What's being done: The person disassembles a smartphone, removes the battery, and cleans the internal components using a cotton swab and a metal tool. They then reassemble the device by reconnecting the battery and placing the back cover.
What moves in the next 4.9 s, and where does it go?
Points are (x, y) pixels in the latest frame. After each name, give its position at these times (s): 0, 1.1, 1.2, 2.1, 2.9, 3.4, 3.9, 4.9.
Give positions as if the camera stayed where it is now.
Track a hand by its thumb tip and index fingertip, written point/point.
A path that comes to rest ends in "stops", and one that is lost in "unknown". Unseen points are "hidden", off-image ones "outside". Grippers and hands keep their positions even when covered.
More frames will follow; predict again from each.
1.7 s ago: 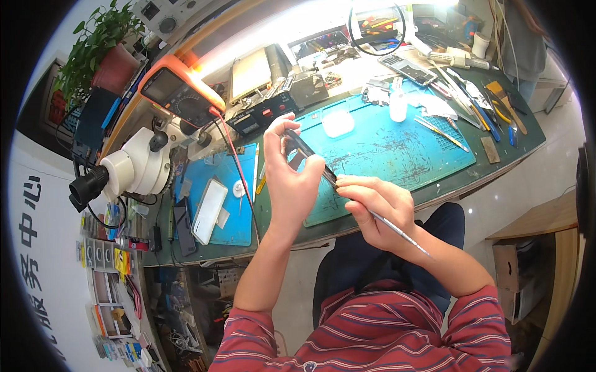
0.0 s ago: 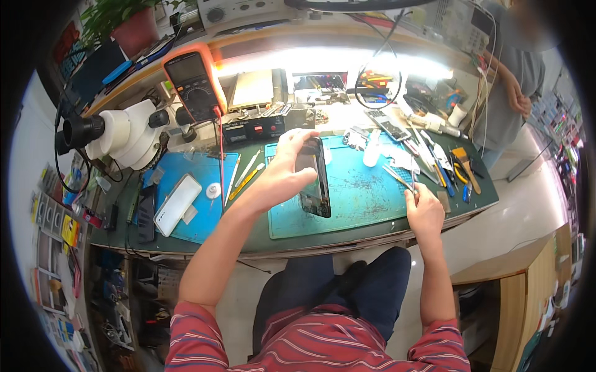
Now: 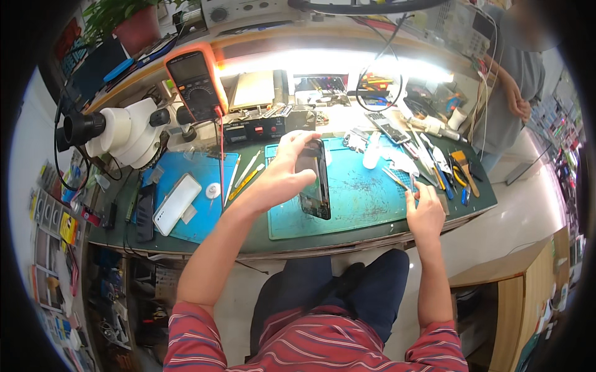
opened black smartphone: (315, 179) (310, 160) (303, 157) (277, 151) (280, 161) (288, 181) (293, 183) (295, 186)
silver phone battery: hidden (310, 171) (302, 166) (292, 156) (306, 144) (293, 156) (291, 154) (311, 164)
left hand: (306, 175)/(319, 136) (286, 138)/(332, 152) (279, 135)/(324, 146) (259, 137)/(289, 142) (242, 130)/(277, 128) (273, 154)/(301, 157) (278, 151)/(305, 160) (273, 157)/(297, 164)
right hand: (408, 193)/(414, 185) (310, 138)/(304, 121) (305, 129)/(306, 117) (296, 159)/(295, 170) (308, 147)/(309, 136) (296, 160)/(292, 137) (303, 144)/(304, 137) (310, 166)/(307, 153)

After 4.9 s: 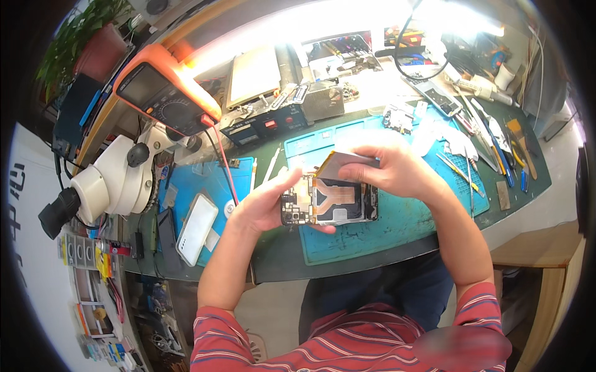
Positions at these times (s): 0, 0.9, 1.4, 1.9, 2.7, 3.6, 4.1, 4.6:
opened black smartphone: (329, 199) (339, 199) (350, 207) (349, 217) (366, 208) (360, 210) stops
silver phone battery: (346, 166) (391, 133) (261, 63) hidden hidden hidden hidden hidden
small plastic squeeze bottle: (424, 139) (424, 139) (424, 139) (424, 139) (424, 139) (402, 68) hidden hidden
white wiping cloth: (459, 144) (459, 144) (459, 144) (459, 144) (459, 144) (459, 144) (455, 137) (491, 156)
left hand: (294, 165)/(328, 165) (307, 150)/(334, 169) (308, 151)/(337, 172) (326, 238)/(335, 182) (355, 237)/(354, 187) (284, 187)/(295, 169) (290, 176)/(297, 176) (304, 186)/(302, 156)
right hand: (345, 171)/(339, 149) (400, 116)/(379, 100) (261, 76)/(266, 70) (376, 100)/(369, 90) (482, 140)/(488, 140) (395, 75)/(402, 60) (467, 153)/(466, 131) (490, 156)/(477, 139)

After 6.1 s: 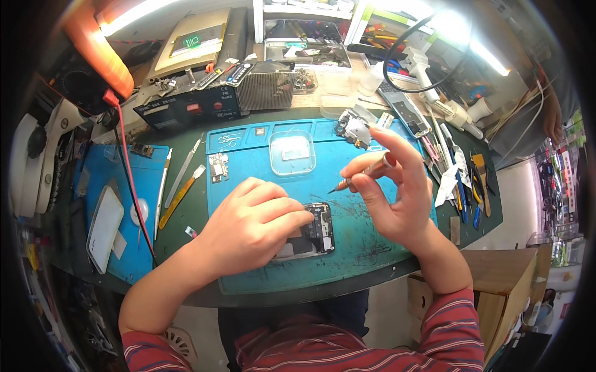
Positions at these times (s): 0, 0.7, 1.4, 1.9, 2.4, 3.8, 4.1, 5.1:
precision screwdriver: (365, 173) (352, 188) (351, 188) (341, 200) (346, 196) (348, 185) (347, 183) (340, 184)
left hand: (288, 227)/(308, 216) (293, 228)/(328, 203) (302, 224)/(327, 203) (311, 223)/(323, 206) (321, 214)/(342, 163) (329, 211)/(331, 173) (330, 210)/(323, 181) (294, 177)/(298, 162)
right hand: (352, 179)/(363, 135) (345, 193)/(341, 158) (344, 193)/(339, 163) (336, 210)/(335, 179) (343, 198)/(329, 168) (342, 192)/(330, 147) (347, 191)/(332, 146) (336, 187)/(330, 143)

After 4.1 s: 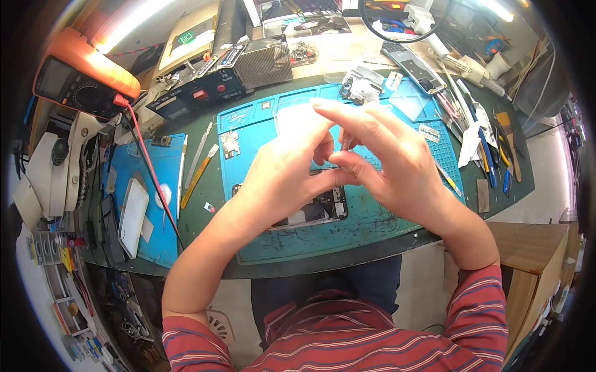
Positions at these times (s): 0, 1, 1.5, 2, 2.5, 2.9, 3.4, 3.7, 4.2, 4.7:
precision screwdriver: (346, 141) (339, 144) (337, 145) (328, 159) (322, 157) (332, 148) (330, 150) (331, 148) (331, 148) (320, 163)
left hand: (341, 175)/(331, 146) (301, 144)/(304, 130) (322, 169)/(324, 157) (320, 171)/(321, 160) (315, 170)/(321, 160) (306, 170)/(320, 159) (303, 169)/(324, 156) (302, 169)/(322, 158) (309, 170)/(321, 151) (322, 170)/(334, 118)
right hand: (351, 151)/(320, 104) (340, 149)/(319, 102) (337, 150)/(314, 115) (331, 169)/(315, 141) (330, 163)/(309, 143) (328, 157)/(315, 131) (340, 147)/(319, 126) (329, 153)/(316, 129) (326, 160)/(308, 127) (325, 161)/(295, 139)

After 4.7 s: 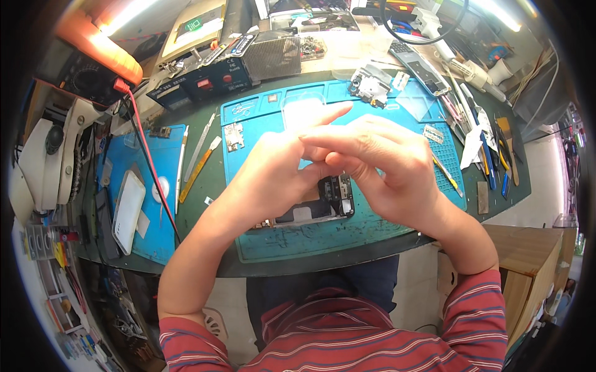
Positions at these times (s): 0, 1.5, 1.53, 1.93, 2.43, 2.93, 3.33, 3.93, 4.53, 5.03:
precision screwdriver: (333, 158) (342, 142) (341, 142) (343, 138) (341, 135) (345, 139) (341, 138) (368, 128) (350, 161) (349, 171)
left hand: (331, 165)/(345, 113) (343, 161)/(340, 148) (343, 159)/(342, 146) (343, 162)/(338, 151) (344, 159)/(332, 138) (340, 168)/(337, 125) (338, 170)/(333, 128) (320, 151)/(319, 136) (320, 161)/(316, 152) (341, 192)/(346, 174)
right hand: (337, 156)/(310, 132) (338, 151)/(317, 111) (336, 150)/(315, 111) (337, 150)/(317, 107) (340, 144)/(315, 104) (340, 150)/(319, 104) (336, 154)/(315, 103) (368, 133)/(357, 75) (352, 167)/(323, 134) (349, 182)/(330, 153)

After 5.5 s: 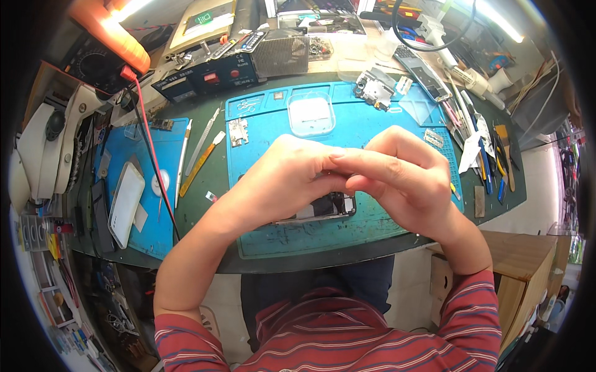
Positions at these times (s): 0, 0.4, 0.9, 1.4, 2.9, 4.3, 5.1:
precision screwdriver: (352, 177) (351, 175) (354, 170) (352, 168) (357, 160) (368, 154) (372, 161)
left hand: (346, 189)/(350, 170) (349, 196)/(346, 176) (350, 195)/(353, 170) (350, 186)/(338, 171) (347, 194)/(338, 162) (349, 183)/(354, 168) (361, 186)/(352, 171)
right hand: (353, 186)/(337, 155) (356, 178)/(336, 154) (353, 186)/(335, 145) (348, 179)/(327, 139) (353, 171)/(339, 122) (352, 167)/(354, 138) (364, 172)/(346, 133)

